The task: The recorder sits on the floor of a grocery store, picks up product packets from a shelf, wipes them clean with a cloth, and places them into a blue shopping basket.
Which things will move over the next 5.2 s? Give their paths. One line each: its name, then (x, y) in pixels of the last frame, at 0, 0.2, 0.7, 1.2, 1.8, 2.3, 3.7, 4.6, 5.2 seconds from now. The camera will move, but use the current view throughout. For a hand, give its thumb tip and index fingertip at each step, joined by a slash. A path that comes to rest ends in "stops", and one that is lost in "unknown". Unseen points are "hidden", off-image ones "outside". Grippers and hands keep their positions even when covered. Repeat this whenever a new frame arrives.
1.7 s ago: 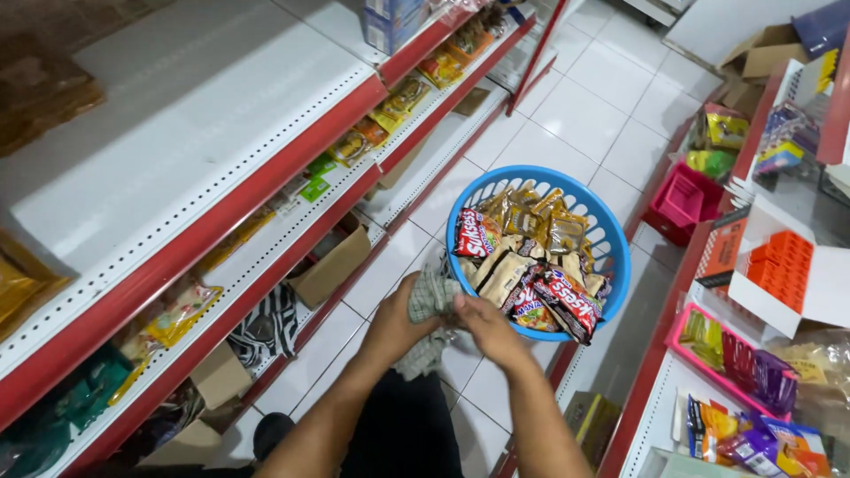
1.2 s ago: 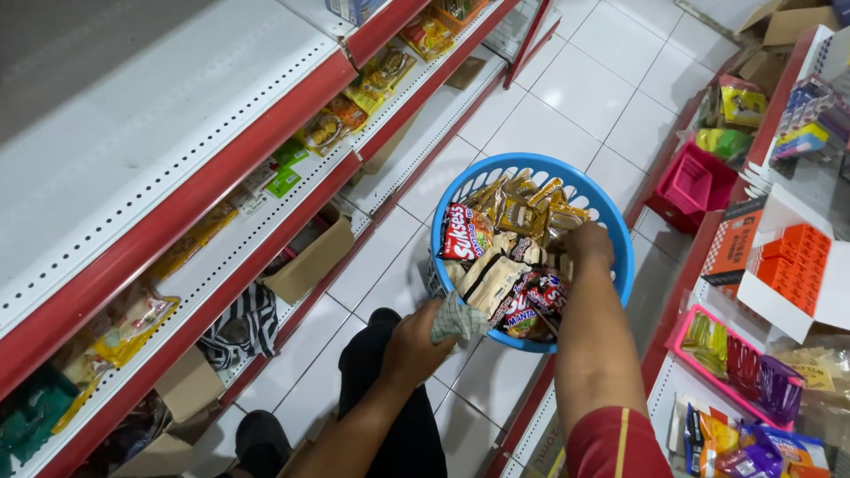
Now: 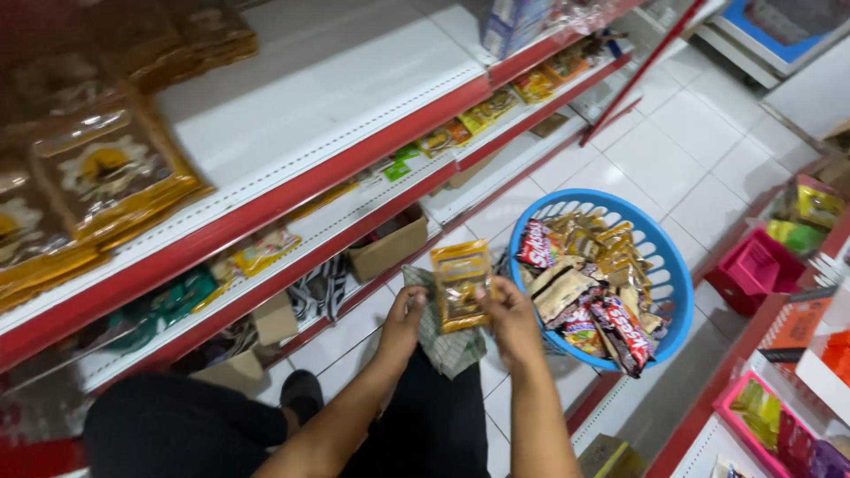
green checked cloth: (449, 339) (364, 402) (319, 376) (297, 354) (374, 347) (284, 375) (386, 153) (376, 171) (374, 176)
small brown and gold coffee packet: (462, 284) (353, 337) (286, 357) (313, 383) (300, 363) (298, 397) (309, 164) (320, 74) (232, 108)
left hand: (419, 298)/(423, 290) (328, 334)/(353, 324) (263, 361)/(280, 342) (273, 352)/(312, 343) (272, 353)/(284, 345) (257, 359)/(306, 346) (307, 214)/(296, 202) (329, 105)/(323, 73) (303, 119)/(247, 95)
right hand: (478, 292)/(478, 283) (363, 346)/(362, 338) (313, 371)/(320, 359) (324, 367)/(303, 336) (380, 353)/(368, 352) (278, 404)/(280, 372) (410, 164)/(399, 101) (384, 176)/(358, 130) (387, 184)/(355, 131)

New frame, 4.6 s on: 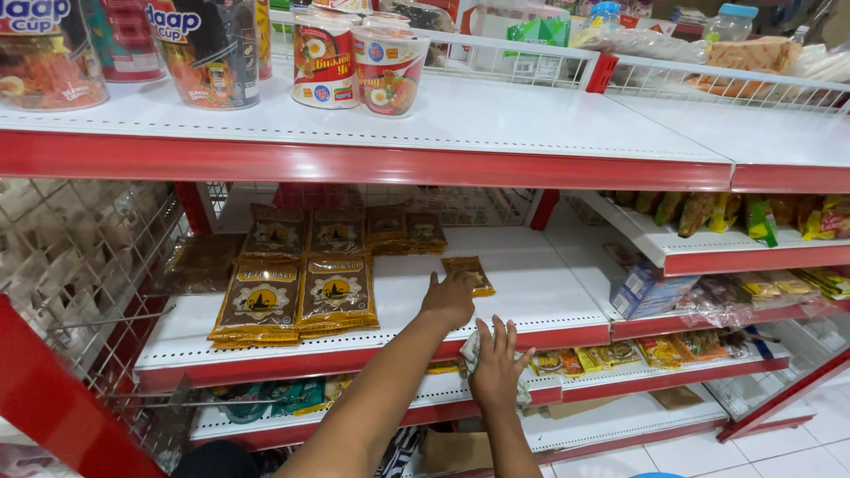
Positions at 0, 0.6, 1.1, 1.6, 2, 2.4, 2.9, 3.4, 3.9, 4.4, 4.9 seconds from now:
green checked cloth: (481, 356) (477, 359) (480, 357) (471, 358) (467, 475) outside outside outside outside outside outside
blue plastic basket of packets: (657, 475) (657, 475) (657, 475) (657, 475) (657, 475) (657, 475) (657, 475) outside outside outside outside
small brown and gold coffee packet: (467, 276) (403, 277) (392, 270) stops
left hand: (466, 298)/(471, 277) (445, 300)/(418, 273) (439, 300)/(403, 272) (468, 343)/(449, 314) (482, 474)/(465, 412) outside outside outside outside outside outside/(439, 468)
right hand: (485, 363)/(479, 321) (486, 370)/(477, 321) (488, 372)/(479, 322) (488, 370)/(480, 325) outside/(481, 456) outside outside outside outside outside outside

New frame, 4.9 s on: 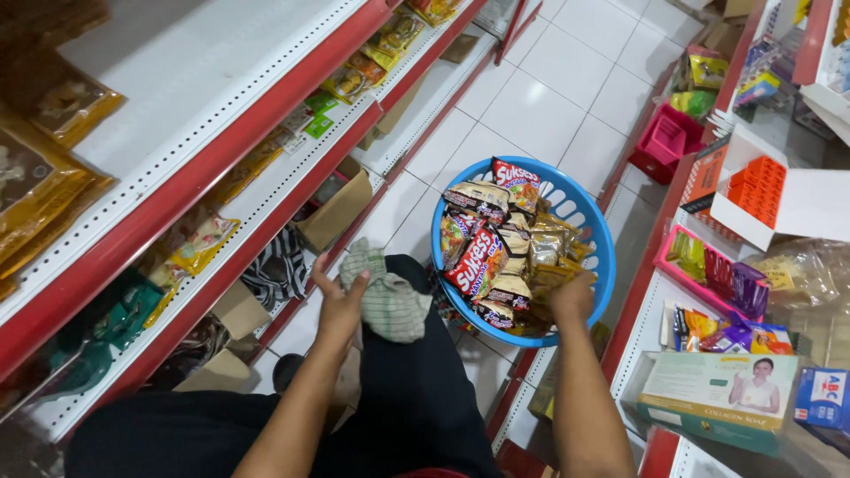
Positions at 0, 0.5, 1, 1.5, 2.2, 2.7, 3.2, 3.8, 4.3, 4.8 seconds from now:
green checked cloth: (385, 295) (339, 395) (333, 397) (342, 329) (329, 403) (259, 344) (296, 427) (288, 325) (250, 160) (245, 143)
small brown and gold coffee packet: (547, 285) (353, 345) (274, 367) (251, 361) (270, 357) (287, 374) (256, 337) (266, 269) (205, 59) outside
left hand: (367, 274)/(330, 254) (296, 350)/(316, 329) (270, 368)/(271, 343) (234, 361)/(249, 337) (227, 352)/(265, 336) (262, 330)/(300, 316) (214, 335)/(219, 322) (290, 339)/(287, 305) (222, 206)/(215, 173) (245, 182)/(229, 148)
right hand: (551, 284)/(582, 274) (365, 336)/(363, 322) (316, 394)/(325, 334) (346, 341)/(334, 307) (361, 383)/(328, 384) (284, 364)/(265, 330) (307, 413)/(300, 413) (293, 311)/(279, 287) (236, 98)/(251, 20) (144, 16)/outside

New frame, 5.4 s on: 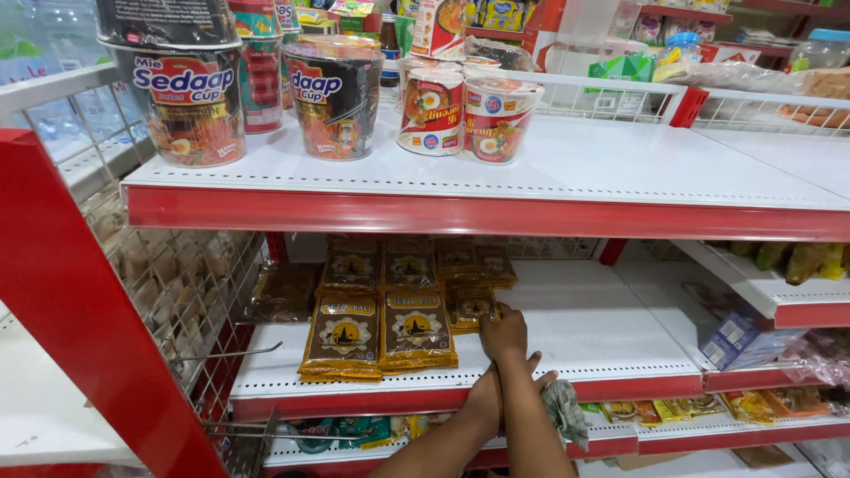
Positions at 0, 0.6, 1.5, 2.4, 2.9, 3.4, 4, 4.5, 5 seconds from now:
green checked cloth: (563, 409) (561, 409) (561, 409) (563, 414) (530, 435) outside outside outside outside
left hand: (531, 422)/(555, 374) (534, 426)/(553, 373) (534, 426)/(553, 374) (529, 413)/(541, 379) (524, 412)/(548, 389) outside outside outside outside
right hand: (484, 313)/(496, 302) (473, 314)/(485, 301) (474, 311)/(486, 303) (507, 327)/(525, 312) (533, 393)/(555, 377) outside outside outside outside

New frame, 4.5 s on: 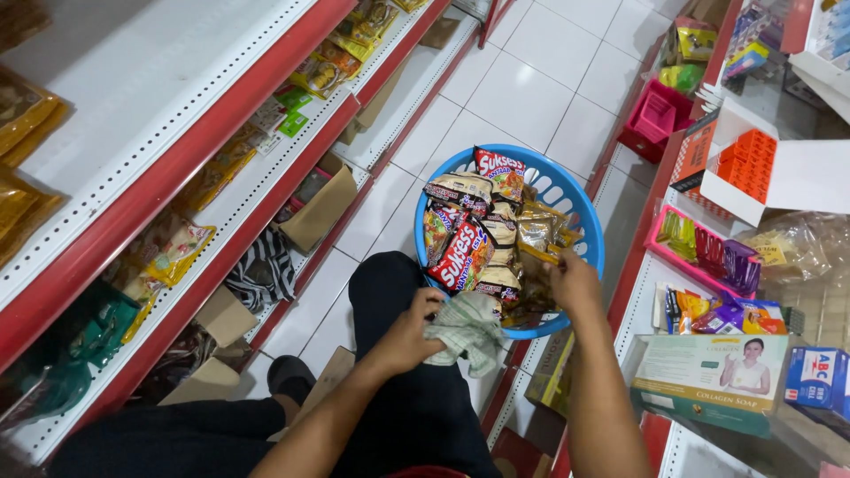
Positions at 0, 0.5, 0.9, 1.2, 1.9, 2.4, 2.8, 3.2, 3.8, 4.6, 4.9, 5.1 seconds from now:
green checked cloth: (467, 329) (403, 365) (307, 355) (303, 359) (311, 343) (294, 359) (308, 381) (292, 371) (333, 377) (279, 353) (315, 378) (352, 325)
small brown and gold coffee packet: (539, 255) (367, 348) (291, 400) (283, 397) (239, 372) (278, 365) (278, 362) (238, 373) (251, 367) (291, 384) (274, 351) (262, 363)
left hand: (448, 344)/(440, 297) (311, 339)/(344, 327) (280, 413)/(294, 376) (273, 417)/(291, 388) (233, 381)/(237, 350) (293, 389)/(271, 352) (290, 390)/(281, 344) (259, 381)/(245, 342) (284, 393)/(240, 339) (231, 342)/(282, 329) (233, 345)/(266, 329) (227, 346)/(229, 332)
right hand: (547, 264)/(557, 260) (373, 319)/(374, 310) (316, 376)/(293, 326) (324, 377)/(305, 350) (328, 334)/(327, 305) (302, 373)/(291, 333) (313, 381)/(308, 385) (333, 381)/(322, 375) (320, 352)/(320, 357) (278, 384)/(262, 342) (320, 396)/(309, 372) (349, 333)/(345, 315)

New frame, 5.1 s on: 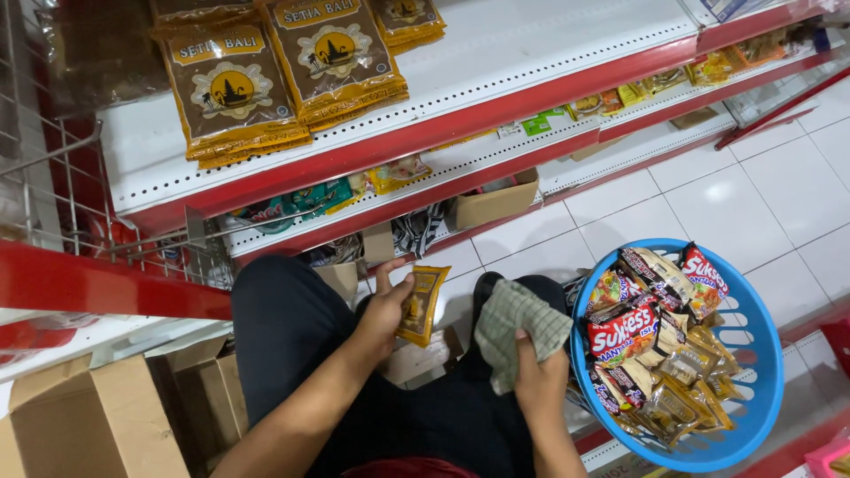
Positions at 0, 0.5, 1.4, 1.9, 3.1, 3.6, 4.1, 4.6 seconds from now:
green checked cloth: (518, 329) (449, 317) (469, 296) (503, 130) (526, 115) (531, 116) (505, 123) (507, 268)
small brown and gold coffee packet: (420, 304) (441, 277) (482, 231) (563, 16) (379, 13) (381, 15) (393, 21) (393, 21)
left hand: (409, 274)/(409, 263) (412, 267)/(459, 273) (460, 303)/(465, 284) (469, 130)/(492, 94) (492, 132)/(496, 74) (500, 130)/(502, 74) (496, 130)/(500, 80) (485, 242)/(504, 238)
right hand: (514, 334)/(514, 316) (442, 342)/(445, 304) (497, 287)/(492, 255) (572, 59)/(611, 18) (382, 15)/outside (387, 18)/outside (513, 65)/(535, 48) (522, 319)/(576, 244)

